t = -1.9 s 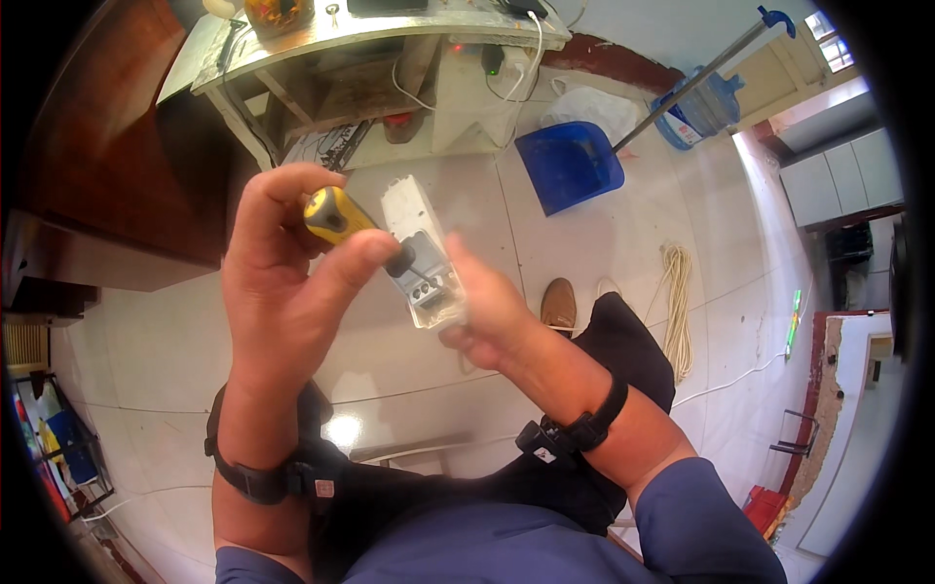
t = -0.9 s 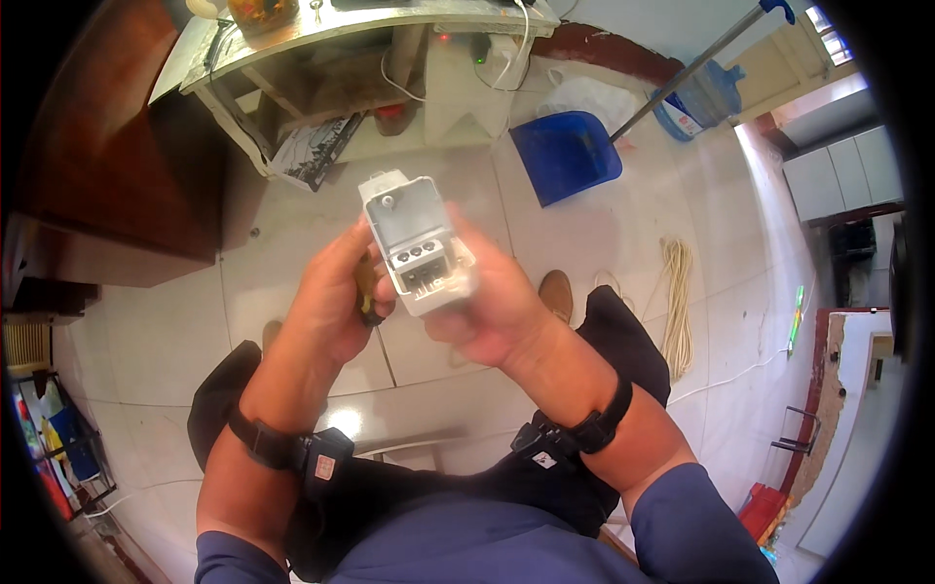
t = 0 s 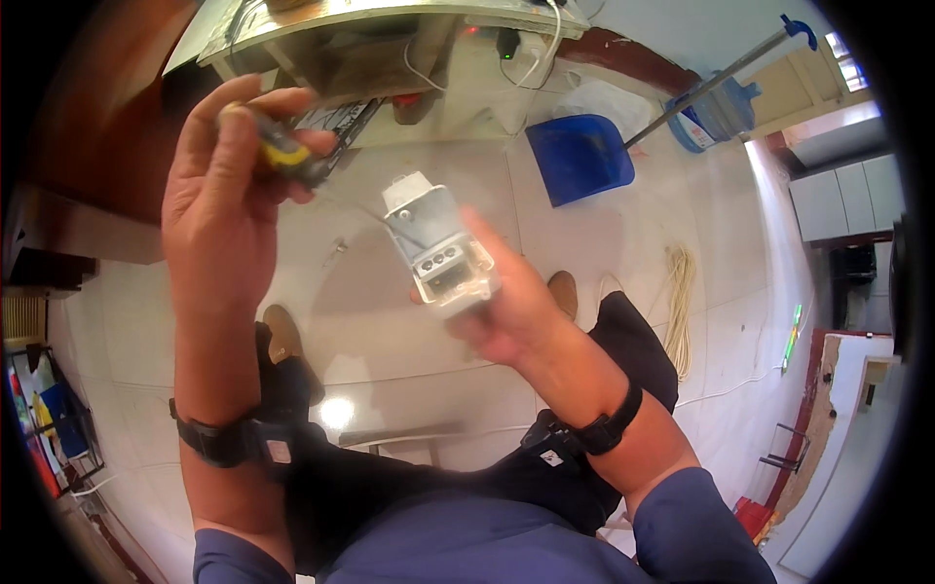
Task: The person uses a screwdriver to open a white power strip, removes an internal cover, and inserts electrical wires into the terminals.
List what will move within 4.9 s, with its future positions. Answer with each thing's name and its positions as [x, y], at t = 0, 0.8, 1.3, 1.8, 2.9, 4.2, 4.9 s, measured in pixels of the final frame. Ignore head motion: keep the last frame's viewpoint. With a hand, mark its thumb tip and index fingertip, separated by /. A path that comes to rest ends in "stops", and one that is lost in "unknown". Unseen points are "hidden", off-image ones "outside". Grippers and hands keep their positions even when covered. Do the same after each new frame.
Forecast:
yellow and black screwdriver: [301, 165] [335, 179] [339, 169] [338, 177] [349, 175] stops
left hand: [225, 117]/[262, 79] [283, 126]/[306, 88] [300, 139]/[313, 71] [297, 139]/[307, 86] [277, 112]/[318, 76] [252, 116]/[303, 80] [252, 103]/[310, 76]
right hand: [471, 208]/[418, 236] [468, 205]/[414, 237] [466, 211]/[413, 238] [463, 213]/[412, 242] [461, 217]/[412, 246] [459, 218]/[409, 247] [458, 221]/[408, 252]

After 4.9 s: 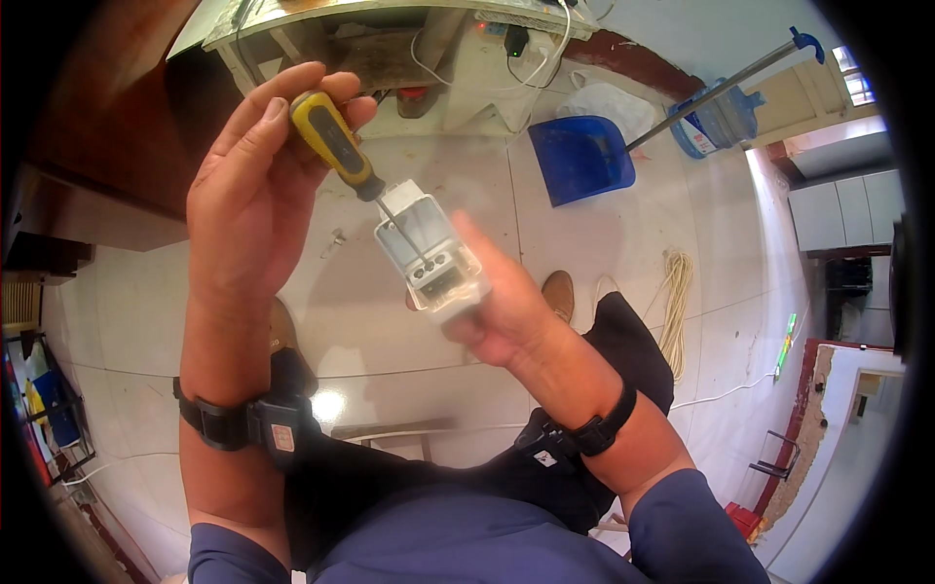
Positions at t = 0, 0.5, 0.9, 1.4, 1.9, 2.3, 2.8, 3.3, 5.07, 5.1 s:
yellow and black screwdriver: [352, 166] [352, 170] [351, 171] [350, 170] [350, 169] [345, 176] [257, 184] [361, 279] [304, 239] [304, 239]
white power strip: [428, 251] [428, 252] [428, 253] [428, 249] [429, 249] [426, 247] [436, 220] [437, 209] [327, 163] [327, 164]
left hand: [260, 89]/[320, 64] [256, 98]/[317, 62] [303, 115]/[320, 75] [279, 110]/[319, 75] [294, 117]/[321, 69] [294, 129]/[307, 83] [204, 130]/[243, 97] [384, 188]/[402, 204] [294, 149]/[312, 160] [296, 150]/[313, 160]
right hand: [462, 217]/[410, 247] [462, 216]/[410, 245] [462, 216]/[410, 245] [463, 212]/[410, 240] [462, 211]/[412, 238] [462, 213]/[410, 240] [475, 201]/[420, 226] [494, 190]/[419, 215] [485, 217]/[479, 211] [485, 215]/[477, 212]

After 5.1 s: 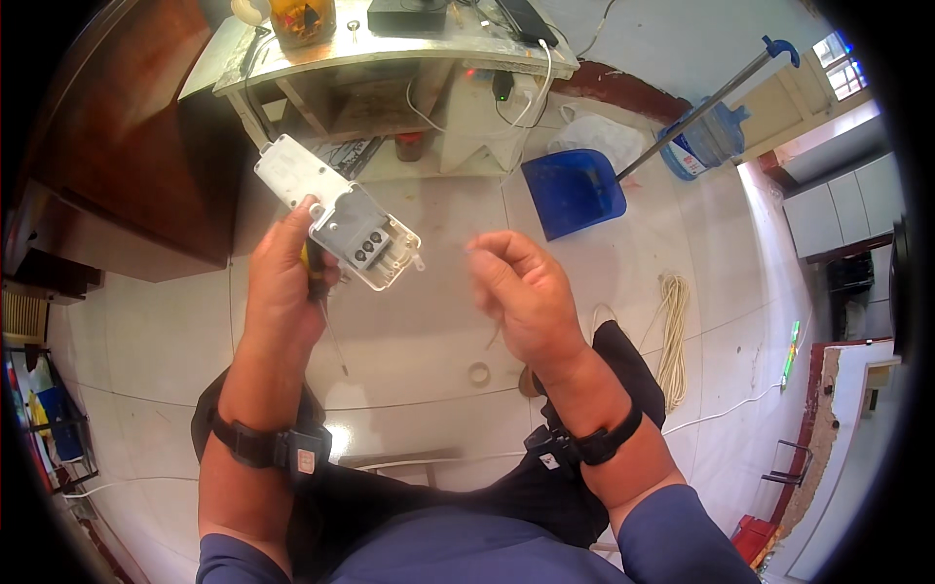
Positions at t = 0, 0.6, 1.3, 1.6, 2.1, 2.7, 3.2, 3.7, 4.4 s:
yellow and black screwdriver: [316, 277] [327, 281] [345, 299] [343, 300] [345, 299] [348, 302] [347, 304] [328, 286] [329, 287]
white cable with red and blue wire ends: [476, 251] [438, 260] [425, 260] [424, 258] [430, 257] [432, 254] [432, 255] [449, 245] [461, 238]
left hand: [307, 198]/[321, 207] [323, 194]/[327, 205] [338, 201]/[336, 213] [337, 201]/[335, 216] [337, 202]/[337, 216] [339, 204]/[337, 215] [338, 208]/[336, 215] [315, 201]/[316, 207] [319, 200]/[320, 207]
right hand: [474, 255]/[468, 251] [457, 267]/[444, 265] [436, 263]/[439, 265] [438, 264]/[437, 260] [445, 263]/[450, 253] [444, 260]/[451, 252] [444, 259]/[450, 253] [465, 239]/[442, 258] [480, 234]/[459, 257]

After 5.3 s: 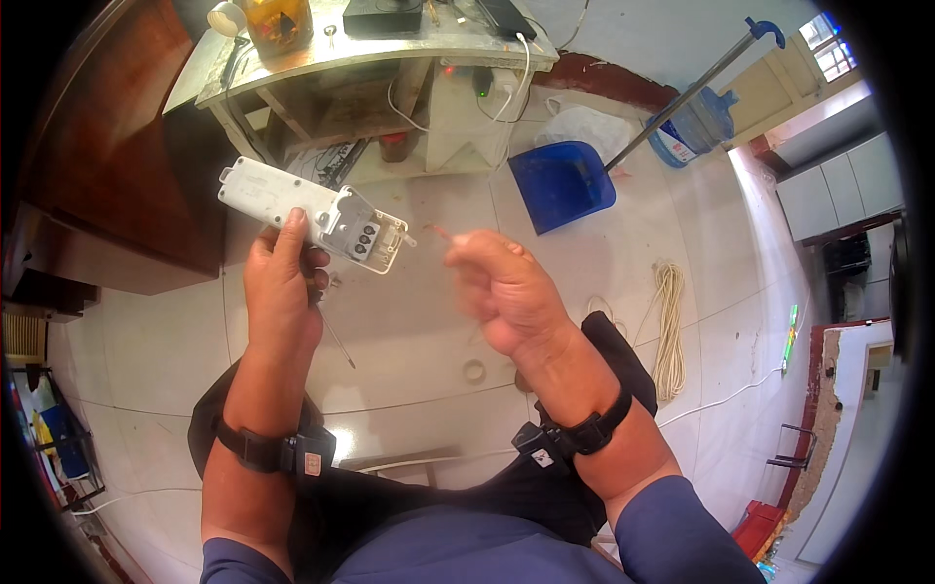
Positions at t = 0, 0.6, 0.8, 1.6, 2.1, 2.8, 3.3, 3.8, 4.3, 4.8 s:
yellow and black screwdriver: [316, 295] [311, 293] [311, 295] [312, 292] [310, 289] [330, 303] [326, 336] [373, 317] [369, 336] [362, 309]
white power strip: [311, 213] [309, 212] [307, 213] [309, 213] [320, 218] [354, 235] [358, 313] [393, 309] [384, 337] [379, 327]
white cable with red and blue wire ends: [447, 239] [433, 242] [431, 240] [437, 244] [449, 245] [453, 238] [453, 257] [445, 253] [457, 236] [460, 241]
left hand: [301, 208]/[304, 214] [297, 207]/[301, 213] [294, 207]/[299, 212] [295, 207]/[302, 213] [299, 212]/[307, 220] [341, 229]/[346, 233] [357, 314]/[350, 310] [395, 309]/[388, 308] [383, 336]/[373, 329] [377, 303]/[373, 302]
right hand: [463, 233]/[459, 254] [450, 239]/[430, 260] [451, 237]/[427, 252] [453, 240]/[435, 254] [463, 240]/[451, 252] [465, 231]/[450, 236] [464, 250]/[454, 257] [464, 253]/[444, 256] [465, 233]/[458, 238] [468, 237]/[463, 248]

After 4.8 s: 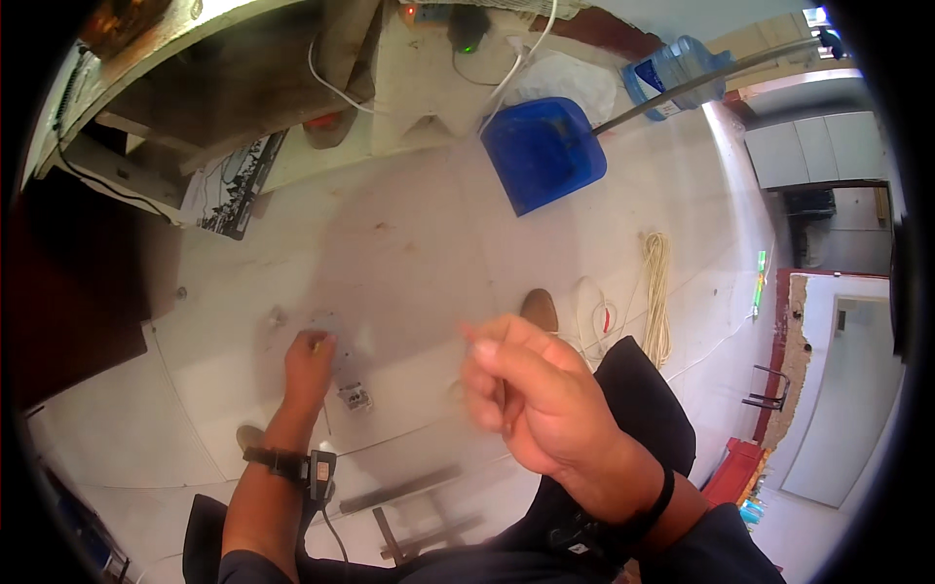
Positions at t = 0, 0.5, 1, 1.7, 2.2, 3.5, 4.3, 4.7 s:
yellow and black screwdriver: [317, 347] [439, 488] [417, 542] [389, 548] [391, 545] [395, 546] [352, 516] [359, 518]
white cable with red and blue wire ends: [472, 345] [516, 447] [480, 479] [437, 479] [435, 480] [437, 483] [421, 480] [422, 484]
left hand: [333, 337]/[327, 334] [509, 463]/[500, 440] [459, 483]/[457, 473] [408, 482]/[421, 480] [420, 478]/[417, 478] [416, 491]/[417, 496] [386, 480]/[389, 488] [394, 482]/[396, 478]
right hand: [485, 340]/[476, 353] [532, 448]/[518, 442] [508, 483]/[496, 474] [461, 482]/[455, 474] [464, 491]/[456, 478] [461, 475]/[442, 474] [447, 481]/[435, 480] [442, 491]/[434, 487]

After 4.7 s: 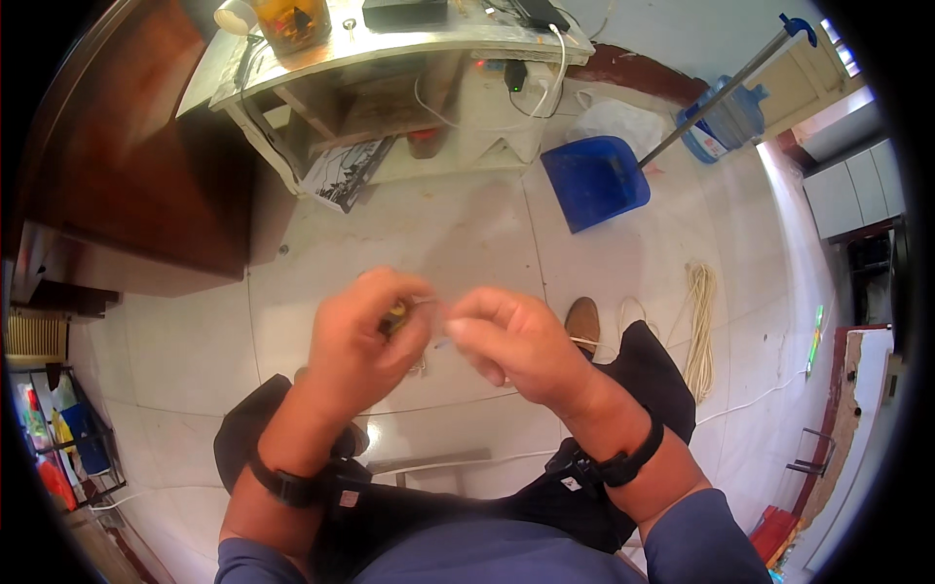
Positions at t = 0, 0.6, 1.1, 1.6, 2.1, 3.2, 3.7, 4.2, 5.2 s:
yellow and black screwdriver: [392, 321] [378, 360] [381, 362] [384, 368] [381, 363] [404, 334] [363, 341] [380, 345] [400, 349]
white power strip: [418, 362] [418, 362] [418, 362] [418, 362] [418, 362] [418, 362] [418, 362] [418, 362] [410, 241]
white cable with red and blue wire ends: [443, 310] [445, 321] [444, 324] [442, 324] [444, 314] [452, 318] [469, 303] [498, 299] [520, 265]
left hand: [425, 301]/[427, 286] [425, 305]/[434, 306] [433, 315]/[436, 315] [434, 314]/[435, 316] [425, 303]/[433, 302] [448, 330]/[444, 323] [408, 293]/[403, 291] [404, 327]/[386, 320] [417, 313]/[410, 328]
right hand: [455, 320]/[451, 330] [459, 327]/[455, 338] [457, 331]/[453, 341] [450, 335]/[449, 344] [458, 322]/[462, 325] [467, 301]/[461, 315] [473, 300]/[472, 307] [508, 295]/[500, 302] [521, 265]/[520, 254]

